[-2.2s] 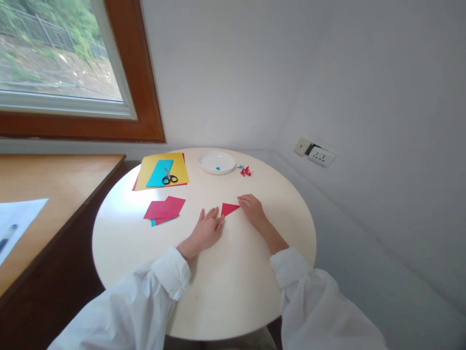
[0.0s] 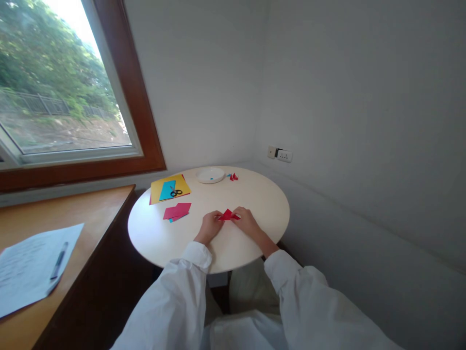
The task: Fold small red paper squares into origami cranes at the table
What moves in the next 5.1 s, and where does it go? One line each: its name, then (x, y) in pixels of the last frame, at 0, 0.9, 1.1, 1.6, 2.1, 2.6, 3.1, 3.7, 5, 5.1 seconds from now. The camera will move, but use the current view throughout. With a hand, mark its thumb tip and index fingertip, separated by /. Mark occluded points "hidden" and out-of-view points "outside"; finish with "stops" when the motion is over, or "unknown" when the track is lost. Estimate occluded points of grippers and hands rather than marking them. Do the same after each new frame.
left hand: (221, 220)/(224, 218) (221, 213)/(221, 212) (222, 211)/(220, 211) (228, 216)/(225, 212) (225, 213)/(223, 209) (222, 210)/(220, 208) (219, 210)/(217, 212) (218, 209)/(218, 208) stops
right hand: (233, 217)/(230, 218) (231, 210)/(233, 209) (227, 210)/(230, 204) (228, 211)/(230, 211) (228, 210)/(229, 212) (229, 210)/(229, 213) (229, 209)/(229, 212) stops

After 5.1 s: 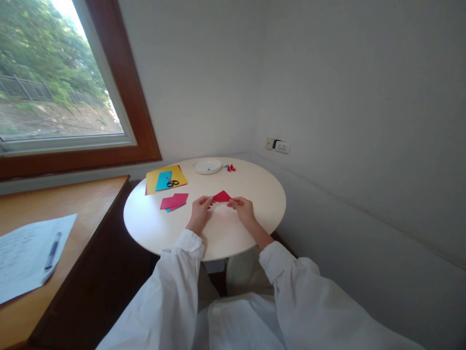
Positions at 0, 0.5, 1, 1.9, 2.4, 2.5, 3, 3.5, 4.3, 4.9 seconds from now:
left hand: (214, 197)/(214, 200) (213, 197)/(214, 200) (219, 201)/(217, 201) (222, 202)/(219, 205) (222, 201)/(216, 208) (221, 200)/(216, 208) (222, 200)/(217, 208) (221, 199)/(219, 206) (232, 218)/(230, 208) (234, 220)/(233, 211)

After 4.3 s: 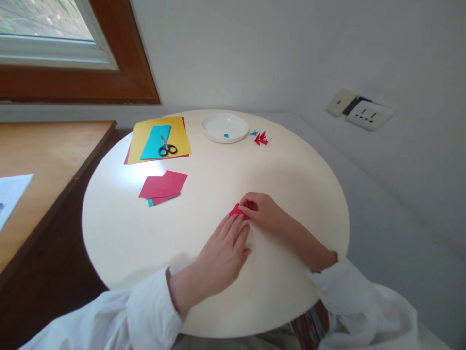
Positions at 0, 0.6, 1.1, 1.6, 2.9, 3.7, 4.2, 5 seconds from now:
left hand: (250, 249)/(249, 225) (253, 254)/(253, 231) (253, 254)/(253, 232) (253, 253)/(252, 233) (253, 254)/(252, 235) (247, 240)/(242, 218) (248, 240)/(247, 219) (247, 238)/(252, 220)
right hand: (242, 206)/(241, 212) (244, 205)/(239, 205) (243, 205)/(236, 202) (243, 205)/(236, 202) (242, 205)/(240, 206) (243, 205)/(240, 209) (243, 207)/(239, 209) (247, 201)/(241, 201)

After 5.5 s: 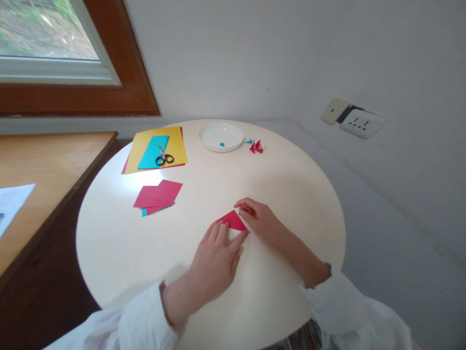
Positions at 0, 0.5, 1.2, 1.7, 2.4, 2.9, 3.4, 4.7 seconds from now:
left hand: (238, 249)/(248, 231) (236, 248)/(246, 230) (230, 247)/(234, 229) (227, 246)/(229, 228) (223, 242)/(220, 228) (220, 243)/(218, 228) (218, 244)/(217, 228) (190, 174)/(189, 169)
right hand: (241, 211)/(235, 210) (240, 217)/(233, 220) (236, 220)/(229, 219) stops

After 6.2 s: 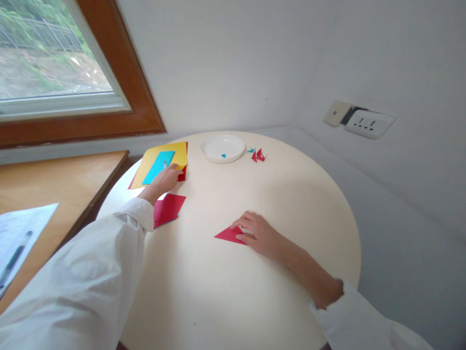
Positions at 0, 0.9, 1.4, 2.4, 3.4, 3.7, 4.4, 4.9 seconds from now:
left hand: (176, 178)/(182, 180) (183, 178)/(182, 181) (178, 178)/(179, 182) (176, 172)/(168, 180) (173, 170)/(173, 177) (177, 175)/(176, 177) (173, 175)/(171, 179) (171, 175)/(169, 180)
right hand: (238, 234)/(231, 232) (238, 233)/(232, 231) (239, 234)/(231, 232) (212, 189)/(207, 189) (180, 176)/(183, 177) (180, 175)/(182, 176) (184, 171)/(182, 175) (183, 172)/(183, 175)

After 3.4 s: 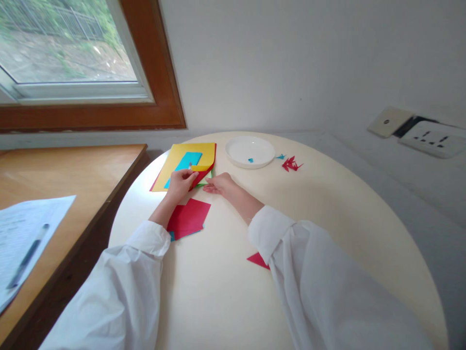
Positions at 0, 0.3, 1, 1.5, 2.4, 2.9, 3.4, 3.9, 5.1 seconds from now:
left hand: (199, 173)/(197, 180) (203, 179)/(200, 180) (198, 178)/(195, 182) (196, 178)/(192, 183) (195, 178)/(190, 182) (194, 175)/(193, 181) (190, 172)/(192, 181) (184, 165)/(190, 166) (246, 237)/(244, 234)
right hand: (204, 179)/(206, 180) (204, 178)/(205, 179) (208, 174)/(206, 179) (207, 175)/(207, 178) (209, 173)/(211, 178) (212, 170)/(213, 178) (213, 170)/(214, 177) (213, 171)/(214, 177) (264, 222)/(267, 228)

